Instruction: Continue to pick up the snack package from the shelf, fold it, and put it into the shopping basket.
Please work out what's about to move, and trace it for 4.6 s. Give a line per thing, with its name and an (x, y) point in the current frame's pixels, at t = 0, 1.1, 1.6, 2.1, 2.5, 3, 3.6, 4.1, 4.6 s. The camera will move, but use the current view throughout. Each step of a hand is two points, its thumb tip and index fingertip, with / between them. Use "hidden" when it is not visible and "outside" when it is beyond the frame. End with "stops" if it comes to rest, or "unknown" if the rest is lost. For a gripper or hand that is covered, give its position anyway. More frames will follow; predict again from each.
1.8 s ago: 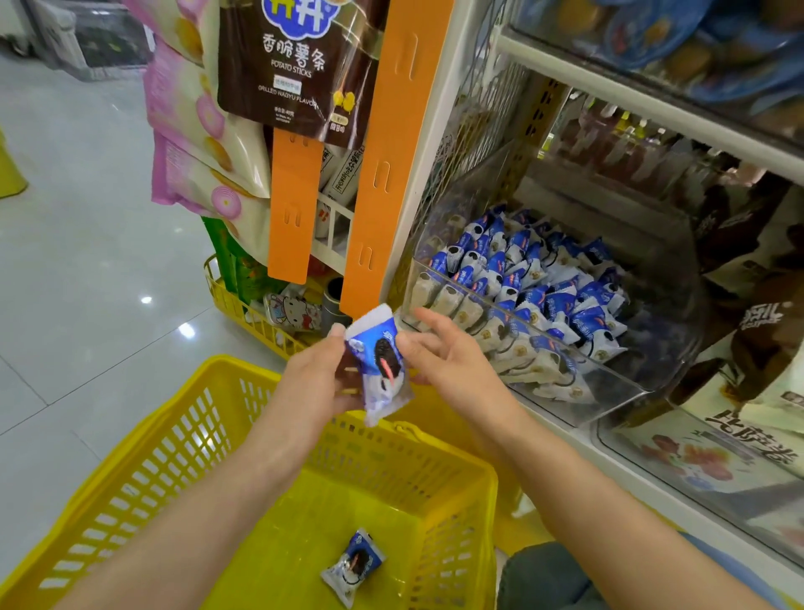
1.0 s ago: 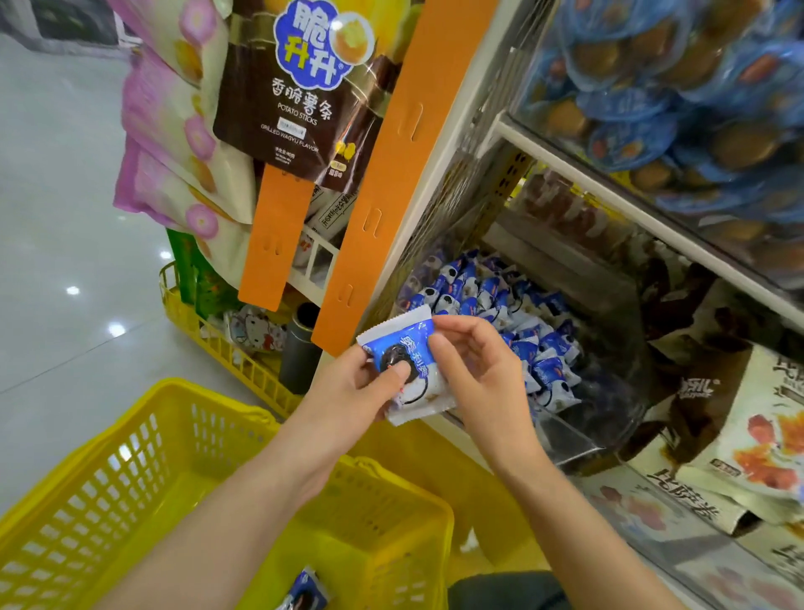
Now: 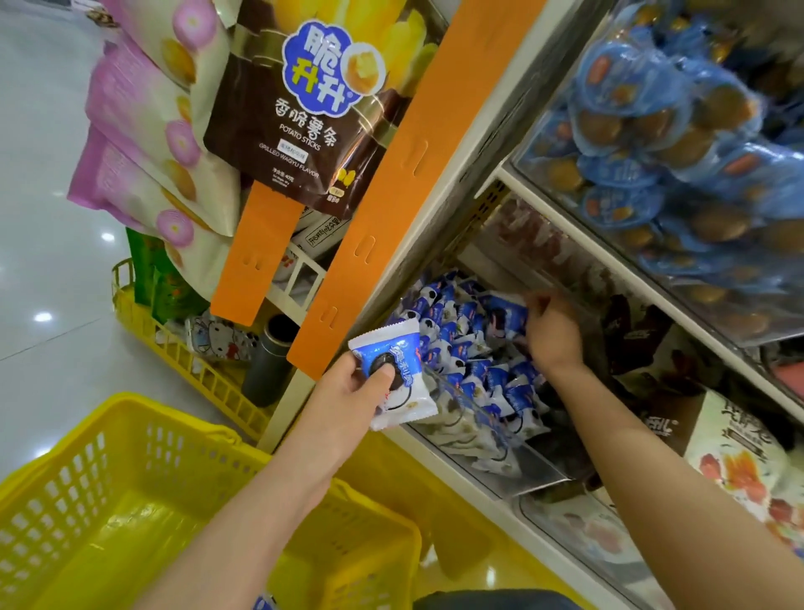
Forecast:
blue and white cookie packet: (393, 374) (454, 389) (500, 333) (503, 342) (492, 332) (492, 333) hidden hidden hidden
blue and white cookie packet: (505, 319) (410, 413) (409, 406) (409, 407) (410, 407) (404, 401) (378, 445) (334, 479) (353, 444)
left hand: (391, 361)/(394, 359) (444, 409)/(446, 380) (437, 391)/(432, 382) (430, 387)/(425, 368) (431, 389)/(422, 375) (426, 386)/(420, 374) (393, 437)/(393, 417) (341, 424)/(349, 440) (331, 443)/(326, 427)
right hand: (533, 296)/(529, 299) (453, 382)/(444, 375) (504, 325)/(511, 333) (501, 339)/(518, 353) (481, 330)/(493, 337) (488, 327)/(490, 337) (395, 411)/(394, 393) (349, 444)/(356, 445) (372, 443)/(375, 443)

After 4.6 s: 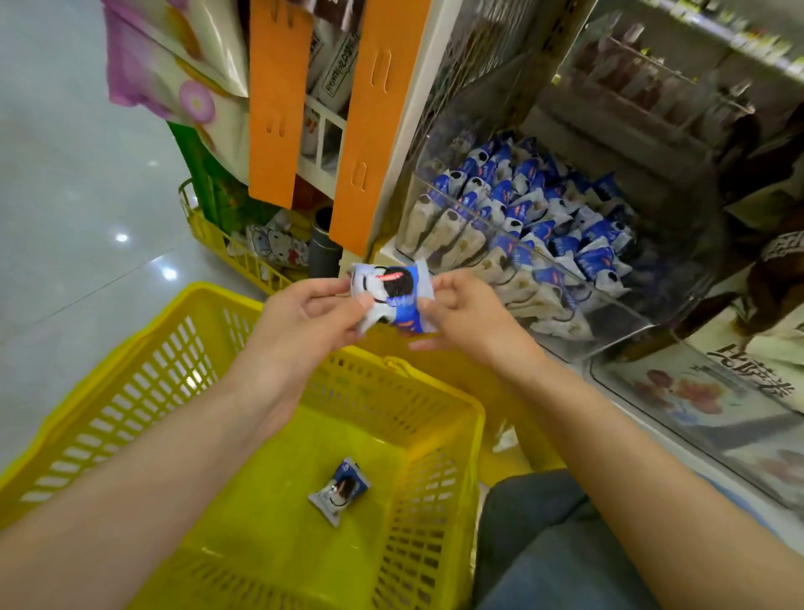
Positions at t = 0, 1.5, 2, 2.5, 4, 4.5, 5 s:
blue and white cookie packet: (392, 297) (389, 309) (362, 292) (387, 316) (381, 307) (446, 226) (449, 193)
left hand: (366, 292)/(362, 280) (352, 282)/(350, 305) (361, 288)/(383, 292) (388, 308)/(366, 277) (361, 272)/(376, 282) (451, 224)/(460, 224) (455, 201)/(451, 187)
right hand: (414, 298)/(415, 295) (401, 276)/(403, 280) (370, 312)/(372, 294) (398, 294)/(405, 301) (393, 283)/(395, 264) (465, 212)/(448, 226) (578, 188)/(586, 204)

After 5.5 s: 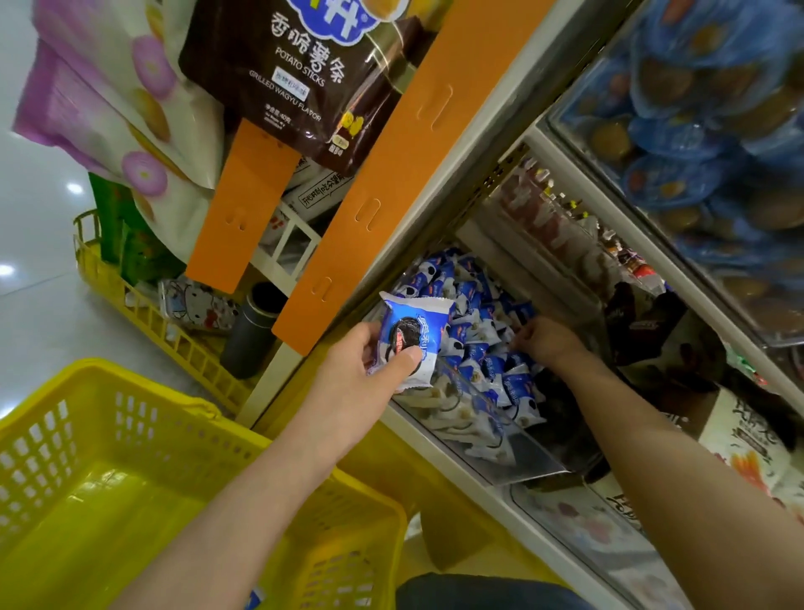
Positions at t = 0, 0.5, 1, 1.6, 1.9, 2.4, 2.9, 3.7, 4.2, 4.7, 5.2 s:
blue and white cookie packet: (412, 340) (406, 359) (449, 354) (516, 317) (513, 335) (510, 321) (506, 321) hidden hidden hidden hidden
blue and white cookie packet: hidden (488, 340) (422, 410) (399, 381) (404, 381) (406, 390) (402, 383) (368, 439) (349, 473) (338, 423) (338, 469)
left hand: (417, 345)/(408, 328) (444, 358)/(416, 344) (465, 408)/(463, 370) (432, 369)/(425, 333) (435, 369)/(422, 330) (437, 380)/(424, 349) (427, 374)/(410, 340) (386, 427)/(384, 398) (358, 405)/(356, 417) (311, 390)/(326, 390) (324, 408)/(338, 434)
right hand: (509, 342)/(518, 344) (517, 298)/(516, 305) (447, 350)/(428, 354) (542, 295)/(542, 303) (516, 319)/(521, 334) (497, 326)/(514, 329) (491, 315)/(500, 328) (379, 394)/(380, 404) (367, 413)/(365, 416) (345, 457)/(346, 426) (340, 426)/(343, 430)

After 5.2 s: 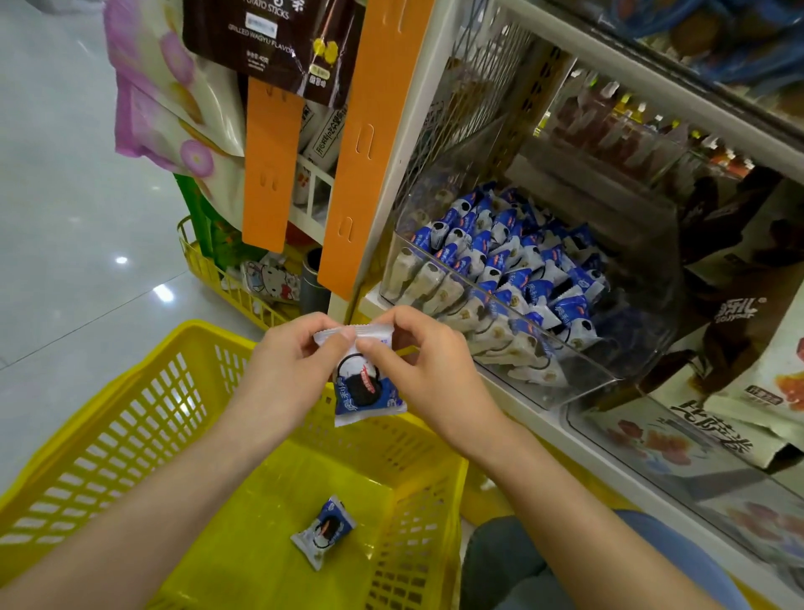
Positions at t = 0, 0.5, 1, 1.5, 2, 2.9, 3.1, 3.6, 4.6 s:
blue and white cookie packet: (362, 375) (377, 335) (367, 338) (371, 359) (370, 346) (425, 266) (420, 263) (411, 269) (530, 242)
blue and white cookie packet: hidden hidden hidden hidden hidden hidden hidden (572, 222) (399, 290)
left hand: (348, 325)/(360, 344) (323, 307)/(351, 358) (356, 331)/(361, 307) (375, 352)/(375, 326) (347, 324)/(356, 326) (433, 263)/(429, 241) (427, 257)/(418, 233) (429, 259)/(417, 245) (425, 269)/(422, 240)
right hand: (358, 336)/(362, 339) (389, 312)/(389, 311) (389, 326)/(394, 313) (370, 340)/(378, 349) (381, 328)/(375, 329) (558, 244)/(554, 261) (566, 261)/(579, 270) (576, 200)/(586, 210) (551, 212)/(542, 228)

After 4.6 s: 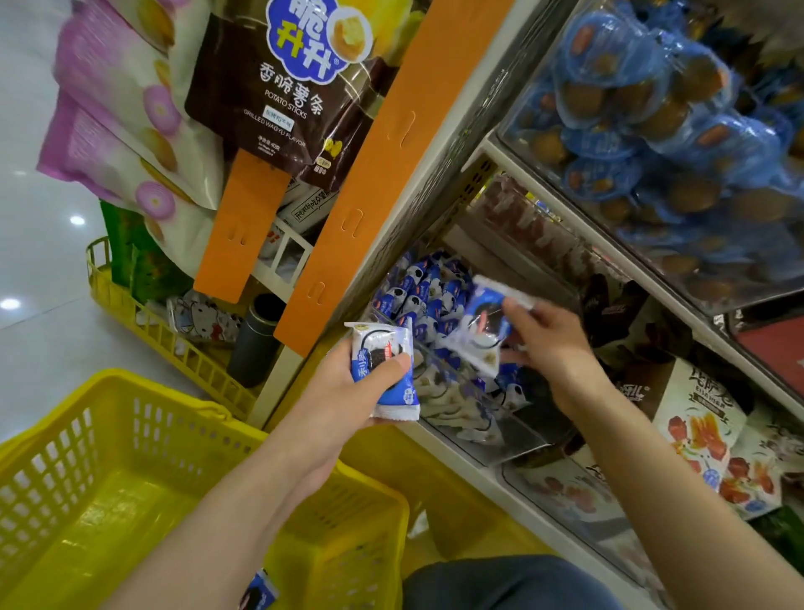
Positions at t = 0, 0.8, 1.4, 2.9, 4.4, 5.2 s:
blue and white cookie packet: (485, 325) (503, 323) hidden hidden hidden hidden
blue and white cookie packet: (383, 370) (395, 366) (396, 381) (358, 395) (344, 383) (371, 393)
left hand: (408, 353)/(406, 325) (417, 345)/(404, 319) (414, 369)/(411, 345) (360, 405)/(341, 377) (329, 380)/(333, 356) (371, 409)/(368, 380)
right hand: (502, 302)/(495, 314) (499, 315)/(509, 327) (411, 339)/(398, 333) (388, 384)/(400, 381) (368, 407)/(372, 365) (390, 382)/(360, 377)

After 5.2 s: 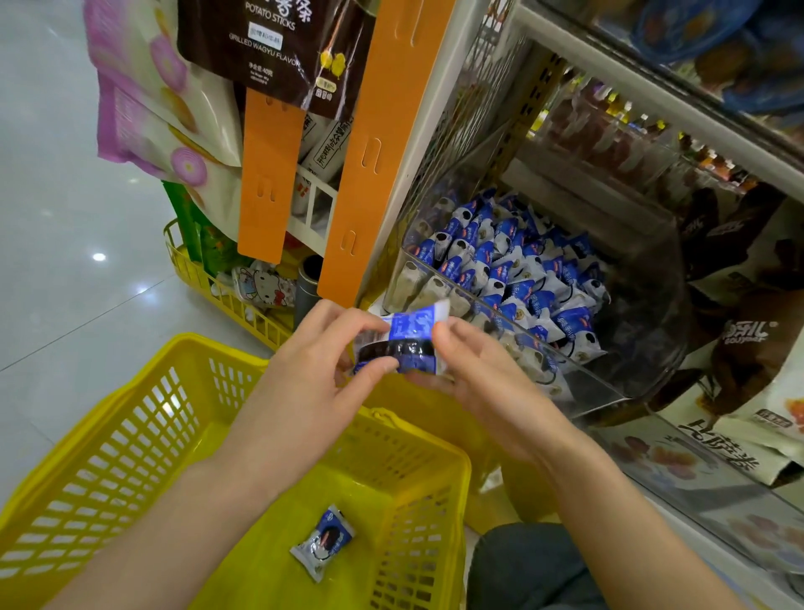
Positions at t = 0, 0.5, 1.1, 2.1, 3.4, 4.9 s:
blue and white cookie packet: (402, 342) (394, 350) (394, 345) (430, 277) hidden hidden
left hand: (398, 358)/(398, 328) (387, 346)/(383, 357) (375, 329)/(376, 341) (425, 267)/(432, 258) (419, 273)/(432, 268) (413, 268)/(407, 255)
right hand: (419, 328)/(395, 327) (393, 351)/(382, 334) (403, 342)/(389, 323) (568, 261)/(580, 269) (450, 287)/(446, 267) (579, 251)/(586, 256)

